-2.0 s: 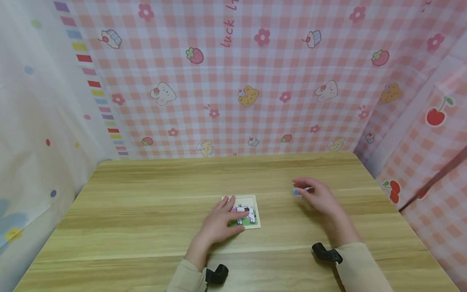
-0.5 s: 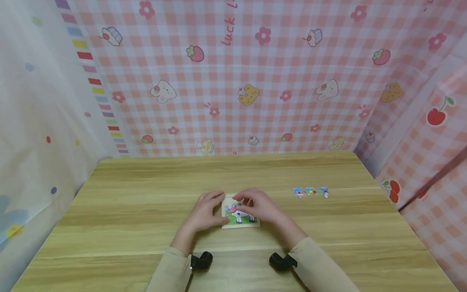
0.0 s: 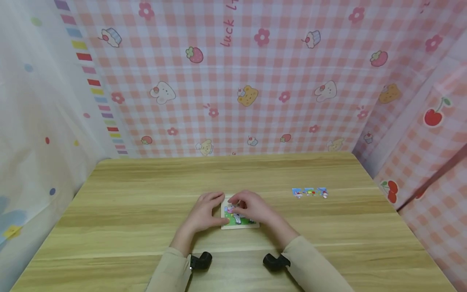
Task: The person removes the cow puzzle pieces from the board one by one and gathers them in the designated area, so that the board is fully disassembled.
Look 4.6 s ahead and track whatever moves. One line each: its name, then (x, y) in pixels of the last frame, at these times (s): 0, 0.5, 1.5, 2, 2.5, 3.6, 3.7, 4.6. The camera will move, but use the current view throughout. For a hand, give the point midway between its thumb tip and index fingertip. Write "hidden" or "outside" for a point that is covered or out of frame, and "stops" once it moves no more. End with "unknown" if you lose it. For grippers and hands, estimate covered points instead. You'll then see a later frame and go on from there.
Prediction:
pink cow face puzzle piece: (229, 209) (230, 210) (230, 209) (230, 208) (231, 209) (274, 209) (278, 208) (301, 203)
right hand: (229, 204) (228, 206) (228, 207) (229, 205) (230, 205) (269, 204) (274, 204) (296, 198)

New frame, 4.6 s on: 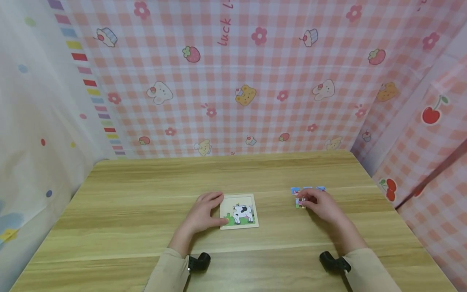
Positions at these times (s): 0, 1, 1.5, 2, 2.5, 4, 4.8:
right hand: (295, 198) (294, 197) (292, 194) (277, 198) (263, 202) (238, 203) (235, 208)

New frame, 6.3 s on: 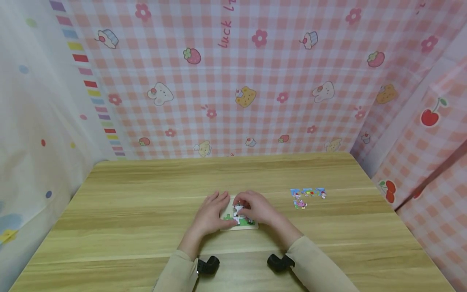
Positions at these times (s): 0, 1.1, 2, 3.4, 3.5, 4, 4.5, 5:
white cow body puzzle piece: (239, 209) (242, 208) (280, 204) (314, 206) stops
right hand: (235, 206) (239, 200) (276, 196) (307, 196) (307, 196) (307, 196) (308, 194) (290, 195)

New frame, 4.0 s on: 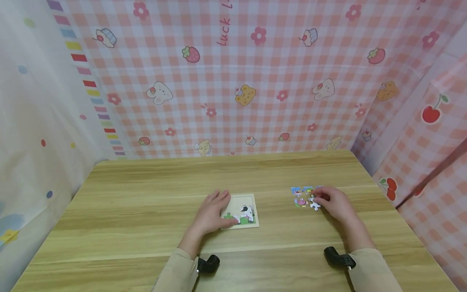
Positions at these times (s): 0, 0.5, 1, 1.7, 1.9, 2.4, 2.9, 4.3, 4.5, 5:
right hand: (308, 194) (309, 193) (291, 194) (256, 200) (250, 201) (243, 207) stops

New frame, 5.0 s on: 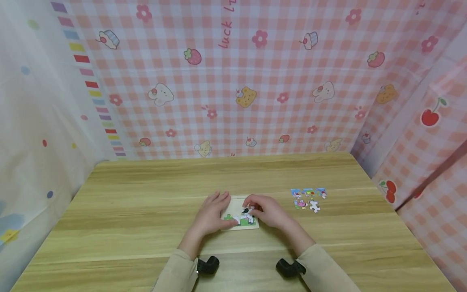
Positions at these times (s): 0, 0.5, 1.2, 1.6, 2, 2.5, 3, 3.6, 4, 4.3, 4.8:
black-spotted cow puzzle piece: (248, 210) (249, 209) (267, 206) (290, 205) (305, 204) (321, 203) (327, 204) stops
right hand: (245, 207) (245, 205) (263, 201) (285, 199) (299, 198) (314, 197) (320, 198) stops

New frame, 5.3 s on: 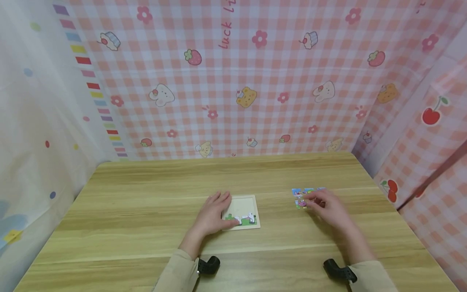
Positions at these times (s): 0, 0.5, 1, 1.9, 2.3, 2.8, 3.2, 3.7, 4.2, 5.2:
green grass puzzle piece: (230, 217) (230, 217) (230, 217) (230, 221) (230, 221) (230, 220) (230, 219) (230, 220) (231, 220) (271, 215)
left hand: (234, 205) (230, 206) (224, 210) unknown
right hand: (300, 199) (267, 205) (240, 210) (229, 215) (229, 216) (229, 216) (229, 215) (229, 213) (230, 213) (268, 208)

